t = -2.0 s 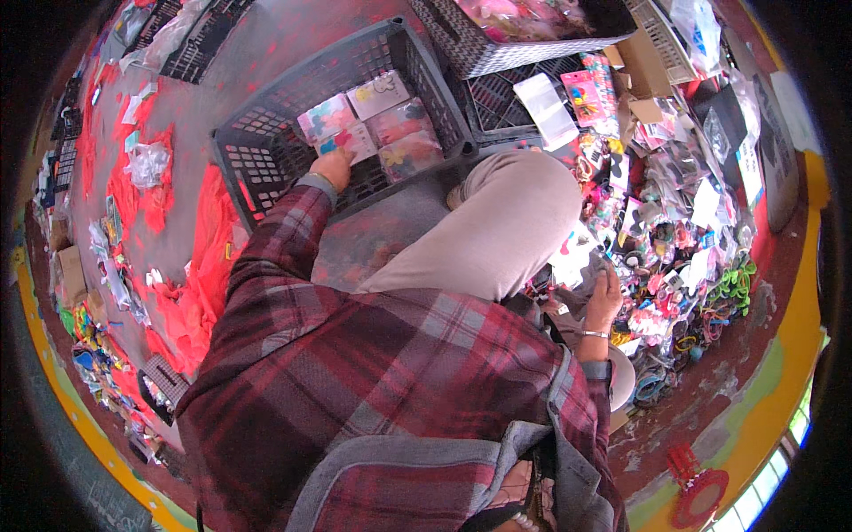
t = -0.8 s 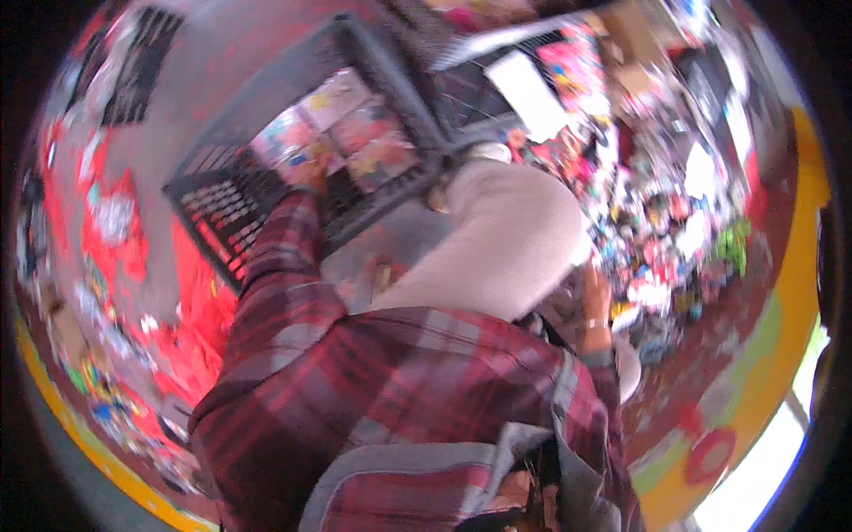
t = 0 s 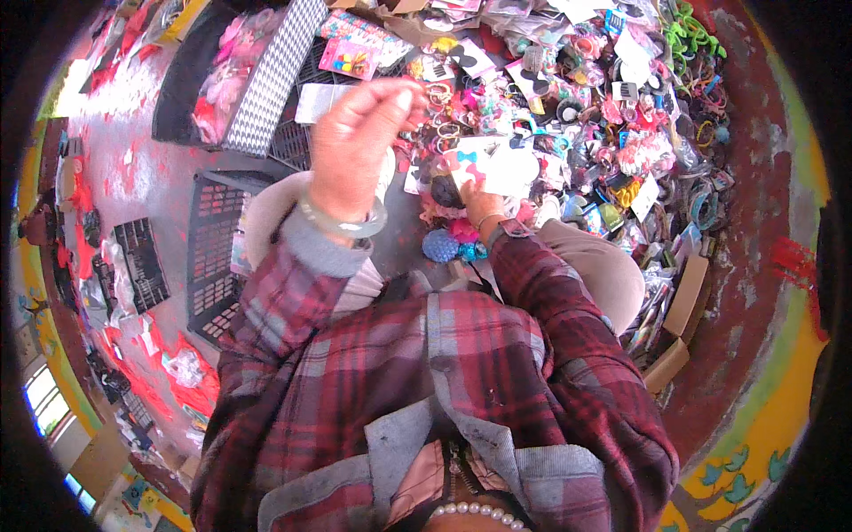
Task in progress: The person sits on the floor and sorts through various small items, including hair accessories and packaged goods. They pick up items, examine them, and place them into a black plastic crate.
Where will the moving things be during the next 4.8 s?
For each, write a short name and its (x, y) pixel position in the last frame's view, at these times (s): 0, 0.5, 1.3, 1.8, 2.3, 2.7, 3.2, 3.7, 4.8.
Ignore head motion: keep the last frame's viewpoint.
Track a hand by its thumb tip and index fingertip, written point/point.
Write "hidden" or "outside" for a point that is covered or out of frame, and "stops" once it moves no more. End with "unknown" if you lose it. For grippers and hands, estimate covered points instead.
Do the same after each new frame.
gray wiping cloth: (498, 180) (490, 157) (518, 103) (499, 78) (515, 84) (504, 100) (503, 80) (435, 116) (465, 150)
packet with teal and red bows: (482, 166) (488, 114) (445, 89) (483, 158) (477, 143) (472, 163) (470, 132) (407, 78) (419, 86)
left hand: (391, 97)/(409, 89) (414, 97)/(423, 96) (415, 72)/(459, 64) (466, 104)/(508, 97) (475, 133)/(496, 120) (477, 158)/(495, 149) (441, 81)/(487, 81) (363, 56)/(414, 35) (399, 63)/(442, 58)
right hand: (472, 193)/(474, 183) (507, 132)/(505, 132) (574, 98)/(549, 64) (500, 96)/(506, 66) (532, 92)/(534, 63) (509, 103)/(521, 90) (507, 92)/(521, 62) (455, 154)/(443, 113) (467, 148)/(458, 119)

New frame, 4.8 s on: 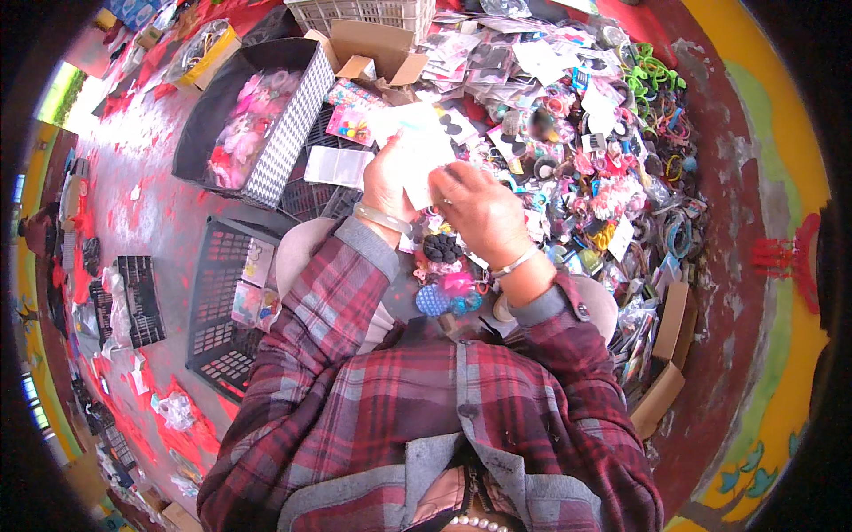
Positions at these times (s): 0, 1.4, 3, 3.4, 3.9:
gray wiping cloth: (453, 199) (458, 137) (419, 179) (479, 169) (473, 186)
packet with teal and red bows: (415, 149) (461, 201) (409, 135) (413, 140) (393, 131)
left hand: (402, 129)/(434, 126) (452, 166)/(482, 153) (368, 121)/(411, 111) (368, 117)/(402, 107) (354, 118)/(384, 106)
right hand: (454, 198)/(447, 174) (471, 166)/(466, 131) (429, 207)/(411, 182) (496, 164)/(489, 142) (495, 164)/(496, 138)

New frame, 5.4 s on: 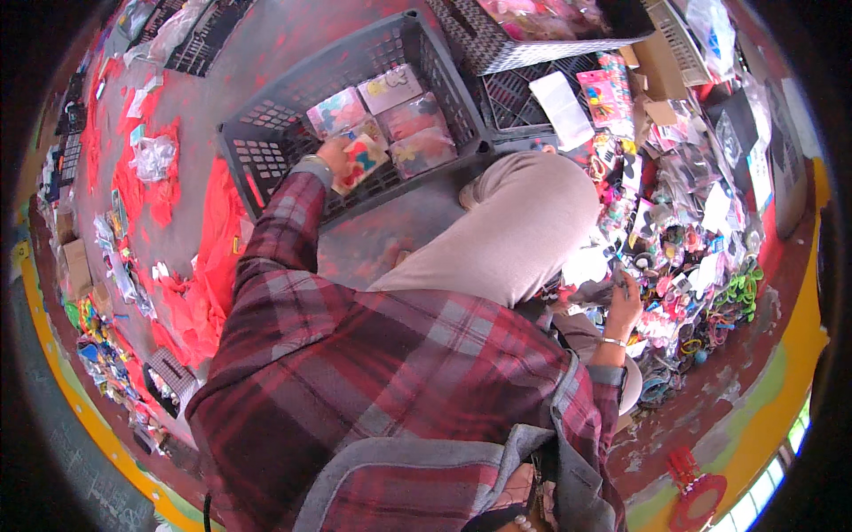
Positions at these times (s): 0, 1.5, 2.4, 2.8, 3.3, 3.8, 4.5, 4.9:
packet with dark blue dotted hair clip: (365, 130) (365, 130) (365, 130) (355, 137) (353, 143) (356, 140) stops
packet with teal and red bows: (357, 160) (371, 173) stops
left hand: (349, 155)/(351, 148) (352, 176)/(347, 177) (339, 159)/(328, 145) (349, 156)/(347, 146) (326, 146)/(322, 146) (321, 135)/(313, 130) (347, 129)/(336, 109) (344, 133)/(343, 134)
right hand: (618, 287)/(624, 272) (598, 280)/(601, 264) (597, 285)/(602, 270) (599, 281)/(602, 268) (599, 280)/(603, 267) (596, 270)/(602, 261) (592, 270)/(599, 262) (615, 289)/(615, 277)

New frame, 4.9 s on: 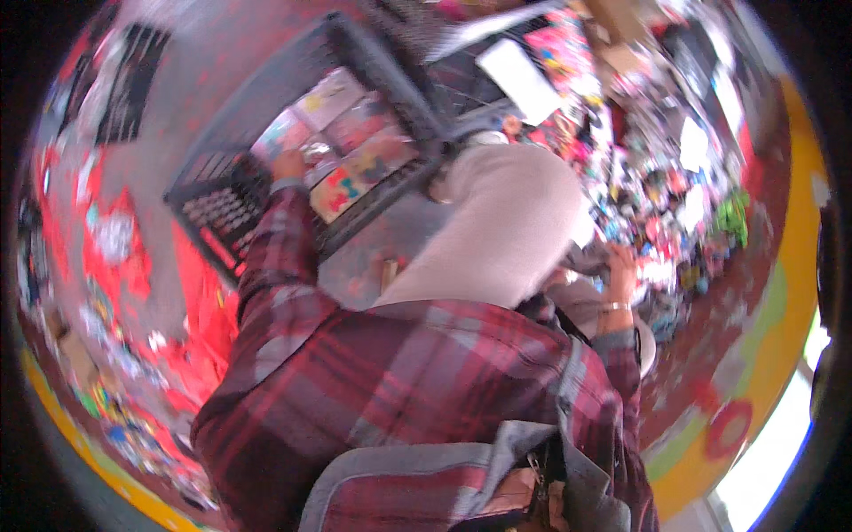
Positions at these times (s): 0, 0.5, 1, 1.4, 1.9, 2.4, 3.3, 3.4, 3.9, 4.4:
gray wiping cloth: (588, 259) (655, 282) (702, 327) (700, 321) (687, 307) (673, 313) (719, 272) (695, 242) (705, 245) (724, 268)
pink packet with yellow clip and cartoon: hidden (567, 226) (567, 226) (564, 223) (587, 226) (686, 277) (692, 219) (712, 215) (681, 262) (667, 261)
left hand: (296, 154)/(295, 155) (683, 120)/(666, 109) (561, 230)/(554, 212) (547, 221)/(548, 196) (576, 219)/(579, 212) (695, 252)/(707, 265) (699, 205)/(699, 211) (702, 198)/(702, 219) (691, 280)/(692, 264) (677, 264)/(681, 250)
right hand: (609, 260)/(606, 246) (685, 297)/(685, 280) (708, 348)/(712, 336) (705, 342)/(709, 330) (696, 325)/(700, 313) (693, 294)/(691, 277) (700, 284)/(728, 278) (667, 262)/(702, 244) (696, 254)/(711, 244) (714, 282)/(724, 277)

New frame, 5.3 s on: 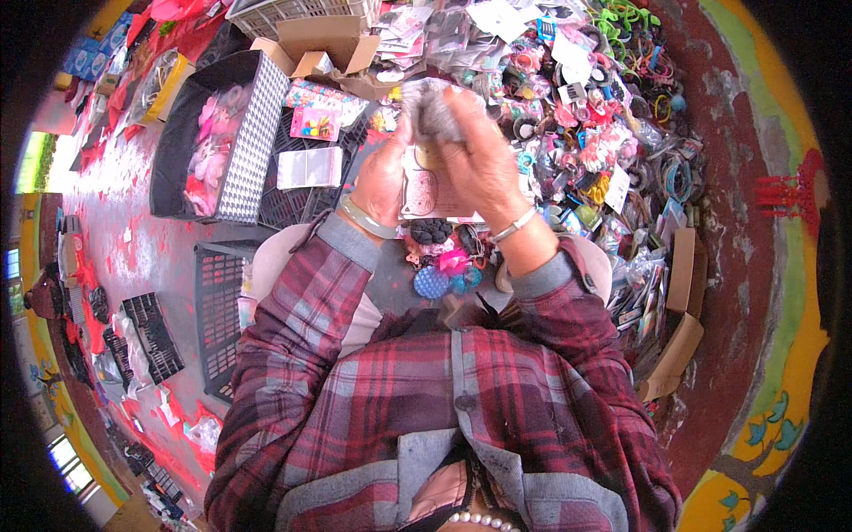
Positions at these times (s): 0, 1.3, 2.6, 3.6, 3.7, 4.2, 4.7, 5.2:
gray wiping cloth: (438, 112) (406, 147) (397, 150) (436, 128) (444, 120) (465, 95) (405, 156) (462, 140)
pink packet with yellow clip and cartoon: (433, 166) (390, 107) (409, 111) (449, 196) (450, 192) (442, 165) (389, 126) (246, 174)
left hand: (402, 120)/(440, 114) (364, 113)/(398, 103) (357, 109)/(415, 99) (462, 184)/(479, 153) (455, 185)/(475, 153) (418, 125)/(451, 124) (341, 98)/(385, 82) (223, 146)/(234, 132)
right hand: (450, 136)/(457, 96) (432, 171)/(413, 140) (413, 187)/(393, 152) (458, 140)/(452, 109) (470, 132)/(466, 103) (490, 119)/(486, 93) (430, 181)/(407, 165) (480, 146)/(475, 127)

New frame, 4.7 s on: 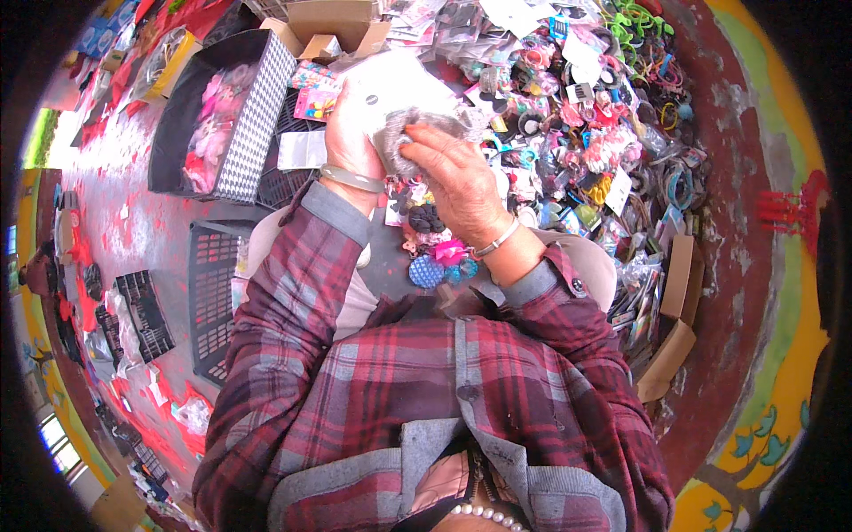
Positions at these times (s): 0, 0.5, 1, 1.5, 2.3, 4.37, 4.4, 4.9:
gray wiping cloth: (410, 138) (468, 128) (481, 172) (508, 190) (501, 197) (494, 232) (482, 222) (490, 238)
pink packet with yellow clip and cartoon: (397, 106) (243, 152) (215, 338) (284, 307) (300, 311) stops
left hand: (349, 78)/(394, 65) (226, 120)/(238, 106) (228, 317)/(222, 311) (300, 308)/(293, 303) (297, 335)/(294, 334) (291, 305)/(287, 305) (289, 310)/(285, 310) (302, 323)/(301, 324)
right hand: (433, 166)/(411, 148) (485, 136)/(482, 116) (479, 157)/(475, 140) (507, 173)/(507, 161) (493, 174)/(492, 161) (475, 190)/(475, 178) (471, 191)/(472, 178) (472, 200)/(471, 187)

